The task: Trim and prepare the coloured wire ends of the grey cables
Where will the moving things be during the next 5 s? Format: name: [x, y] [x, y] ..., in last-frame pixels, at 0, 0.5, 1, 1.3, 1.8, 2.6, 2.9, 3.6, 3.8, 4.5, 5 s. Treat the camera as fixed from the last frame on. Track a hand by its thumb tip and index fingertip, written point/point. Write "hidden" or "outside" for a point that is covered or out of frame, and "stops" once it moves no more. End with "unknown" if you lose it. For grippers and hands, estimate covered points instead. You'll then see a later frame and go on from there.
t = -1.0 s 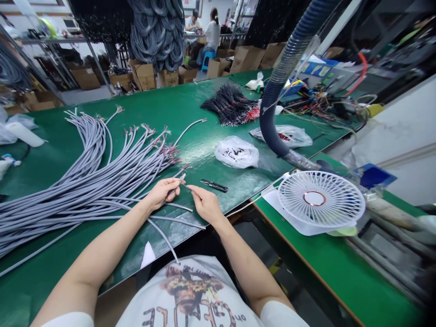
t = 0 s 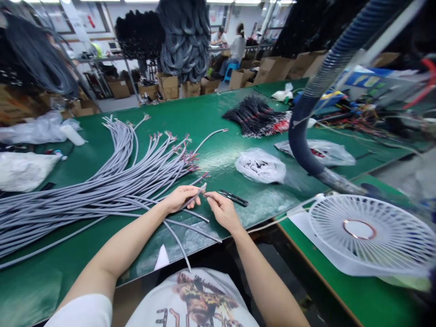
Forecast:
grey cable with coloured wire ends: [194, 197] [193, 203] [198, 203] [199, 199] [197, 187] [203, 193] [204, 195] [196, 190] [194, 187] stops
thin black pick tool: [205, 194] [206, 197] [208, 196] [210, 194] [212, 193] [214, 197] [214, 198] [206, 206] [206, 199] [202, 194] [202, 189]
left hand: [201, 191]/[203, 195] [201, 194]/[199, 204] [203, 199]/[200, 209] [203, 197]/[200, 206] [200, 186]/[200, 194] [202, 194]/[203, 197] [202, 196]/[204, 198] [200, 191]/[200, 190] [200, 189]/[198, 188] [197, 182]/[196, 193] [196, 182]/[194, 192]
right hand: [208, 198]/[202, 197] [207, 199]/[205, 204] [206, 201]/[205, 209] [206, 198]/[207, 206] [221, 198]/[214, 196] [219, 200]/[214, 199] [218, 201]/[212, 201] [211, 209]/[205, 215] [211, 205]/[206, 203] [207, 199]/[201, 197] [207, 193]/[200, 190]

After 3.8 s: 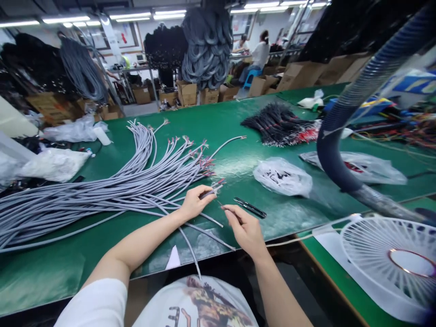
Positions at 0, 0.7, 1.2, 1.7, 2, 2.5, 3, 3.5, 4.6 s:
grey cable with coloured wire ends: [209, 193] [209, 190] [210, 190] [211, 191] [212, 198] [211, 196] [213, 198] [214, 196] [218, 202]
thin black pick tool: [221, 205] [217, 200] [217, 195] [219, 196] [219, 199] [222, 219] [225, 198] [228, 199] [228, 203]
left hand: [215, 195]/[213, 194] [214, 188]/[211, 199] [212, 187]/[209, 197] [214, 190]/[210, 200] [215, 194]/[212, 205] [213, 192]/[213, 202] [216, 199]/[212, 203] [216, 197]/[213, 202] [219, 203]/[217, 210]
right hand: [227, 212]/[221, 210] [222, 205]/[216, 203] [222, 200]/[215, 196] [222, 200]/[216, 197] [221, 202]/[214, 200] [215, 217]/[211, 220] [216, 199]/[220, 202] [219, 196]/[220, 203] [232, 207]/[226, 207]

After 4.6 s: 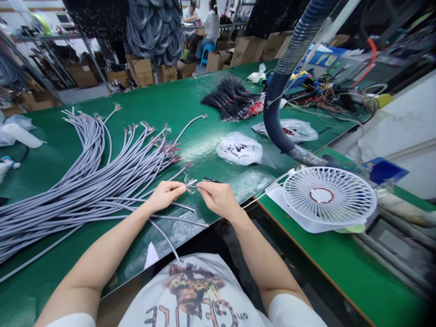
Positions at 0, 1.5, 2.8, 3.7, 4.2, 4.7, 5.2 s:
grey cable with coloured wire ends: [186, 187] [184, 184] [189, 191] [187, 188] [182, 182] [184, 195] [183, 199]
thin black pick tool: [196, 186] [194, 190] hidden hidden hidden hidden [186, 190]
left hand: [187, 188]/[187, 195] [184, 187]/[190, 182] [188, 194]/[189, 173] [186, 191]/[184, 167] [182, 184]/[178, 164] [187, 198]/[184, 168] [185, 204]/[191, 176]
right hand: [199, 189]/[194, 190] [193, 196]/[190, 197] [192, 183]/[193, 188] [191, 172]/[195, 178] [185, 179]/[189, 188] [184, 194]/[183, 184] [181, 198]/[187, 203]

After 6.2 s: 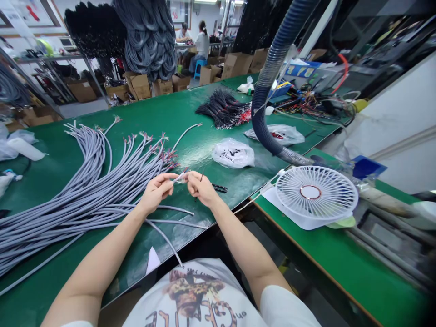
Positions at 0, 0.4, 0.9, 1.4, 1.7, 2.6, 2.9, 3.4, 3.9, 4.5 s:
grey cable with coloured wire ends: [174, 182] [174, 182] [177, 182] [173, 180] [176, 183] [186, 191] [185, 191] [186, 193] [189, 202] [188, 194]
black snips: [218, 188] [218, 188] [218, 188] [218, 188] [214, 191] [201, 202] [200, 202] [217, 182] [201, 203] [200, 193]
thin black pick tool: [201, 179] [196, 178] [189, 186] [184, 190] [195, 187] stops
left hand: [174, 182]/[178, 177] [176, 184]/[178, 171] [178, 183]/[180, 182] [174, 181]/[174, 181] [178, 183]/[178, 185] [187, 191]/[189, 196] [187, 192]/[188, 197] [187, 193]/[188, 201] [191, 200]/[188, 209] [187, 193]/[189, 195]
right hand: [187, 176]/[183, 179] [176, 181]/[173, 185] [185, 182]/[184, 188] [188, 189]/[186, 189] [200, 184]/[202, 178] [197, 197]/[194, 200] [197, 196]/[195, 199] [205, 181]/[205, 181] [199, 202]/[198, 204] [188, 197]/[189, 201]

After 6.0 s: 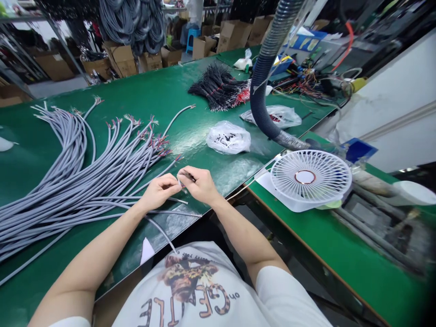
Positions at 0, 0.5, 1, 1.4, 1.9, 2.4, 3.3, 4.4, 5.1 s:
grey cable with coloured wire ends: [179, 184] [178, 189] [178, 203] [176, 219] [177, 225] [177, 225] [177, 222] [180, 232] [176, 195]
black snips: [190, 177] [190, 196] [196, 210] [195, 215] [193, 226] [190, 227] [191, 225] [235, 133] [194, 190]
left hand: [181, 187]/[179, 191] [181, 186]/[177, 191] [181, 201]/[176, 206] [177, 219]/[176, 226] [177, 223]/[177, 227] [178, 223]/[177, 228] [180, 220]/[176, 226] [187, 240]/[185, 234] [181, 195]/[178, 195]
right hand: [180, 175]/[181, 179] [183, 194]/[181, 197] [187, 218]/[184, 209] [189, 223]/[182, 215] [191, 231]/[184, 227] [189, 231]/[183, 230] [189, 229]/[184, 230] [234, 137]/[233, 137] [179, 193]/[178, 190]

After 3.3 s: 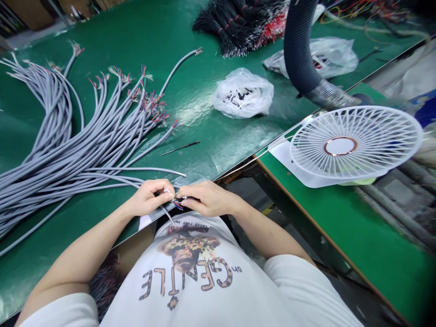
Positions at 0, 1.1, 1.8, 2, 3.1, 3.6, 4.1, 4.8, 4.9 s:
grey cable with coloured wire ends: [172, 195] [176, 205] [167, 167] [165, 166] [160, 162] [161, 163] [160, 172] [163, 174] [164, 174]
black snips: [187, 199] [251, 84] [188, 162] [187, 160] [186, 154] [183, 155] [177, 154] [181, 175] [180, 175]
left hand: [173, 194]/[171, 199] [182, 213]/[181, 206] [173, 167]/[170, 168] [168, 167]/[167, 168] [162, 164]/[157, 165] [164, 164]/[160, 173] [164, 174]/[167, 155] [166, 178]/[170, 166] [167, 179]/[170, 165]
right hand: [184, 203]/[179, 203] [249, 90]/[247, 92] [169, 166]/[170, 162] [168, 164]/[168, 166] [169, 155]/[169, 158] [165, 157]/[167, 161] [162, 159]/[165, 162] [175, 178]/[169, 172] [174, 179]/[166, 173]

